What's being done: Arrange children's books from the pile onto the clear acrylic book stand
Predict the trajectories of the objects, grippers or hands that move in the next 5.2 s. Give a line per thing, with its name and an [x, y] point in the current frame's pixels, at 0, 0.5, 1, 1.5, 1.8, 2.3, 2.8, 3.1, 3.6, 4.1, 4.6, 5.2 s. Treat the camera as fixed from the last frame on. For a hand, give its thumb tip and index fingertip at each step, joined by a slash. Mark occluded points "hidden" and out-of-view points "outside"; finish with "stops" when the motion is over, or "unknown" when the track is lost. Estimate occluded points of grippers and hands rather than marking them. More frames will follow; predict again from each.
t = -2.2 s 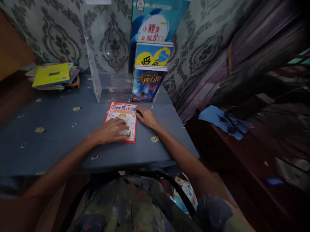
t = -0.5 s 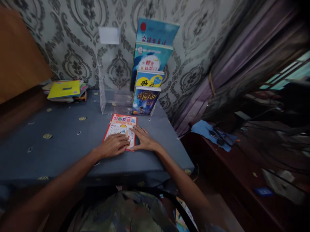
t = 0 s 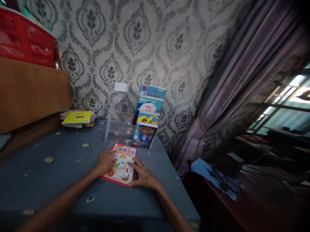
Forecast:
red-bordered picture puzzle book: [121, 164] [120, 161] [116, 147] [119, 95] [123, 83] [123, 86] [125, 89] [125, 89] [126, 94] stops
left hand: [114, 158]/[116, 151] [115, 152]/[116, 150] [107, 141]/[110, 138] [109, 93]/[110, 92] [113, 82]/[113, 79] [115, 86]/[116, 83] [117, 85]/[117, 86] [119, 85]/[119, 85] unknown
right hand: [127, 187]/[128, 163] [128, 184]/[132, 157] [127, 150]/[128, 145] [130, 105]/[129, 99] [132, 93]/[131, 86] [131, 96]/[131, 90] [132, 96]/[132, 92] [133, 94]/[132, 90] [132, 108]/[128, 106] [121, 152]/[116, 150] [122, 157]/[118, 155] [122, 157]/[119, 156]

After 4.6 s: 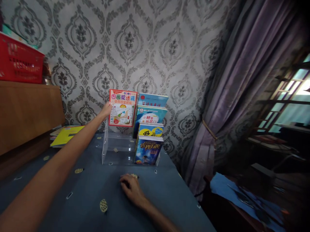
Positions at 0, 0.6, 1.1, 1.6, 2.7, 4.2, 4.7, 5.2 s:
yellow workbook with red edge: [66, 135] [66, 135] [66, 135] [66, 135] [66, 135] [70, 135] [70, 142] [74, 160]
left hand: [116, 104]/[116, 103] [115, 105]/[116, 103] [114, 105]/[114, 105] [113, 105]/[113, 105] [113, 107]/[110, 105] [76, 142]/[79, 139] [77, 149]/[79, 147] unknown

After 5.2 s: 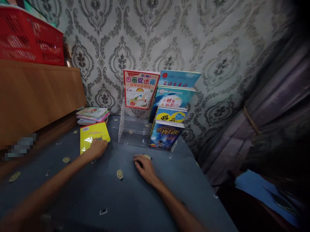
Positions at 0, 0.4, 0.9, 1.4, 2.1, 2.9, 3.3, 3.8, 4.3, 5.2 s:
yellow workbook with red edge: [96, 136] [100, 154] [118, 181] [147, 183] [150, 182] stops
right hand: [136, 163]/[132, 162] [136, 163]/[132, 163] [137, 159]/[134, 157] [158, 158]/[154, 156] [156, 161]/[153, 159] [149, 168]/[144, 162] [149, 168]/[145, 161] [163, 161]/[159, 159] [166, 158]/[160, 156] [165, 159]/[160, 155]

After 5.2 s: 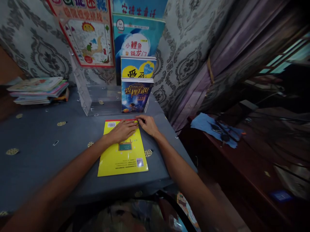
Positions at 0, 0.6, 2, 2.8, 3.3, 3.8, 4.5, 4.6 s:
left hand: [136, 131]/[139, 128] [136, 134]/[140, 132] [132, 131]/[137, 128] [131, 133]/[136, 130] [132, 136]/[137, 133] [130, 138]/[136, 137] [134, 152]/[137, 148] [135, 157]/[138, 151]
right hand: [139, 120]/[134, 118] [138, 124]/[133, 122] [137, 126]/[130, 123] [137, 124]/[132, 123] [137, 127]/[133, 126] [137, 131]/[132, 128] [138, 133]/[133, 129] [138, 133]/[133, 129]

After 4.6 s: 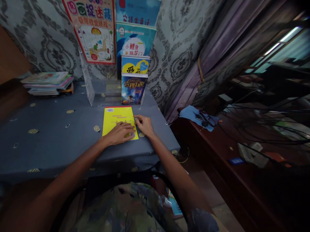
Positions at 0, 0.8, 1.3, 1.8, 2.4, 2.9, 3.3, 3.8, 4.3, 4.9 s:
yellow workbook with red edge: [120, 123] [120, 123] [120, 123] [120, 123] [120, 123] [120, 123] [116, 126] [110, 127] stops
left hand: [133, 136]/[135, 133] [132, 140]/[136, 136] [126, 147]/[131, 141] [104, 149]/[110, 143] [103, 148]/[108, 144] [104, 147]/[108, 142] [94, 140]/[97, 135] [105, 128]/[104, 128] [127, 135]/[126, 129] [125, 129]/[124, 132]
right hand: [136, 119]/[131, 116] [139, 135]/[134, 133] [138, 138]/[133, 136] [139, 138]/[134, 136] [100, 142]/[96, 135] [114, 114]/[112, 110] [124, 116]/[124, 111] [132, 120]/[128, 119] [134, 116]/[131, 117] [138, 113]/[133, 115]

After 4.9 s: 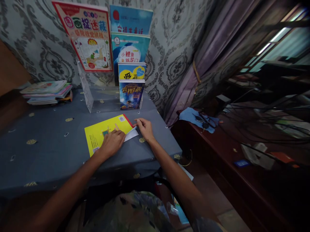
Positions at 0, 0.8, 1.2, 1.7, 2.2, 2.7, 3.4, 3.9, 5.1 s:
yellow workbook with red edge: [108, 133] [109, 133] [106, 132] [105, 133] [107, 132] [108, 134] [115, 129] [106, 139] [104, 127]
left hand: [125, 135]/[123, 138] [105, 152]/[104, 142] [101, 154]/[102, 148] [99, 152]/[102, 150] [94, 133]/[96, 132] [99, 129]/[97, 126] [93, 138]/[103, 137] [86, 149]/[97, 148] [98, 118]/[99, 118]
right hand: [137, 119]/[133, 121] [127, 140]/[127, 134] [128, 133]/[128, 131] [109, 150]/[106, 150] [111, 148]/[108, 148] [122, 136]/[119, 135] [135, 113]/[127, 119] [131, 123]/[129, 123] [114, 116]/[117, 120]

